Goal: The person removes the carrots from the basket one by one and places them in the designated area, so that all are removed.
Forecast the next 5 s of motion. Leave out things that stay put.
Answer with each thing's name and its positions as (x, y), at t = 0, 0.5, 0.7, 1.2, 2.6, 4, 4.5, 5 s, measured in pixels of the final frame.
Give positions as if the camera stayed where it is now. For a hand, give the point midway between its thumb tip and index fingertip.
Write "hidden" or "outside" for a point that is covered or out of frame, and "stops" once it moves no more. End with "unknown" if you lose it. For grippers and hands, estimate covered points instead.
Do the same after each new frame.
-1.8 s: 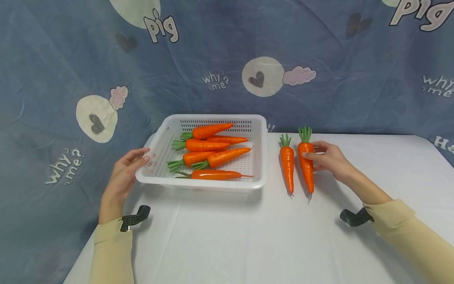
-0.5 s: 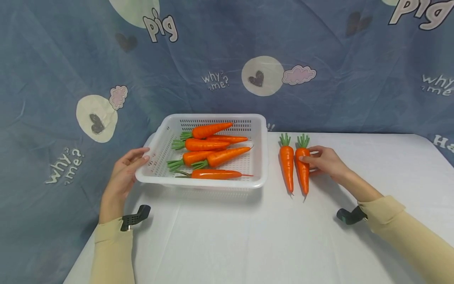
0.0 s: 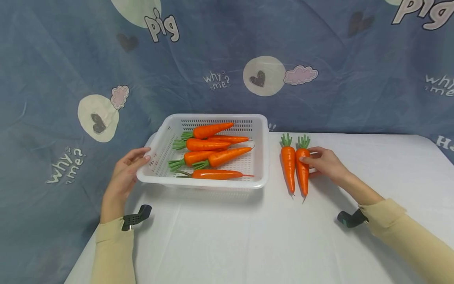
right hand: (296, 155) (302, 154) (303, 153) (294, 149) (260, 147) (219, 141) (207, 131) (197, 126)

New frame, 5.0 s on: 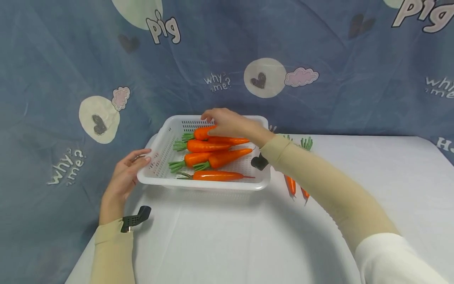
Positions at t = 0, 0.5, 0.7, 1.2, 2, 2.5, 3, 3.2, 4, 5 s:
right hand: (198, 128) (195, 129) (195, 130) (197, 134) (195, 136) (198, 137) (196, 136) (195, 136) (193, 129) (199, 127)

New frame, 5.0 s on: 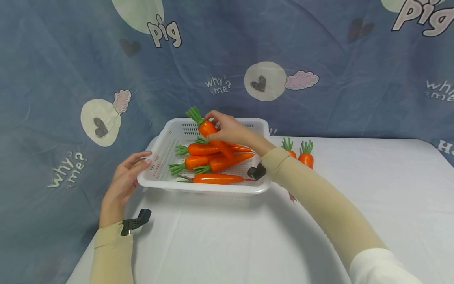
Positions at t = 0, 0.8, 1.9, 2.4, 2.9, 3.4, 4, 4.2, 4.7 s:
orange carrot with green top: (215, 138) (216, 131) (232, 133) (242, 143) (257, 151) (270, 155) (290, 160) (296, 162) (312, 164)
right hand: (199, 130) (203, 119) (223, 115) (234, 125) (248, 132) (262, 136) (283, 140) (289, 141) (305, 144)

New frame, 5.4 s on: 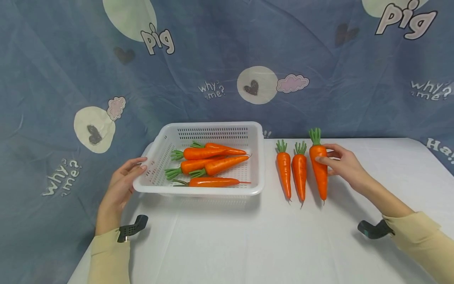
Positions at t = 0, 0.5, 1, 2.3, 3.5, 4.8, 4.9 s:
orange carrot with green top: (320, 169) (323, 173) (319, 176) (313, 175) stops
right hand: (311, 151) (312, 158) (307, 163) (310, 159) (274, 161) (226, 178) (222, 178)

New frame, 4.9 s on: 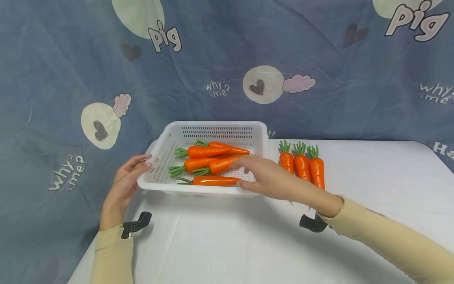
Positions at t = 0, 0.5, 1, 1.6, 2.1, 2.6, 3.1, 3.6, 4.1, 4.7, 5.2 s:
long orange carrot with dark green top: (216, 181) (216, 181) (216, 181) (216, 181) (213, 181) (213, 181) (212, 175) (209, 165) (209, 159) (211, 153) (213, 148)
right hand: (227, 177) (213, 175) (209, 178) (205, 181) (207, 181) (206, 181) (203, 173) (201, 164) (202, 156) (203, 147) (206, 141)

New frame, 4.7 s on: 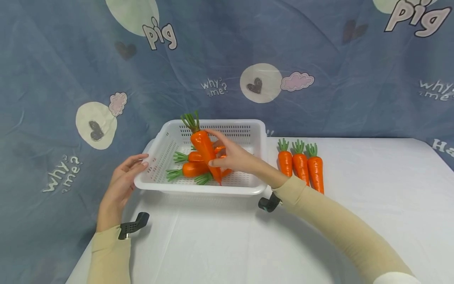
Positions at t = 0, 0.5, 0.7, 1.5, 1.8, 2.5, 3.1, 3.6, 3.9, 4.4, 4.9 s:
long orange carrot with dark green top: (207, 153) (209, 148) (210, 147) (225, 132) (229, 129) (243, 130) (257, 143) (272, 148) (283, 151) (303, 156) (319, 162)
right hand: (200, 146) (203, 141) (204, 138) (223, 120) (228, 116) (241, 114) (252, 126) (267, 134) (276, 136) (297, 140) (311, 145)

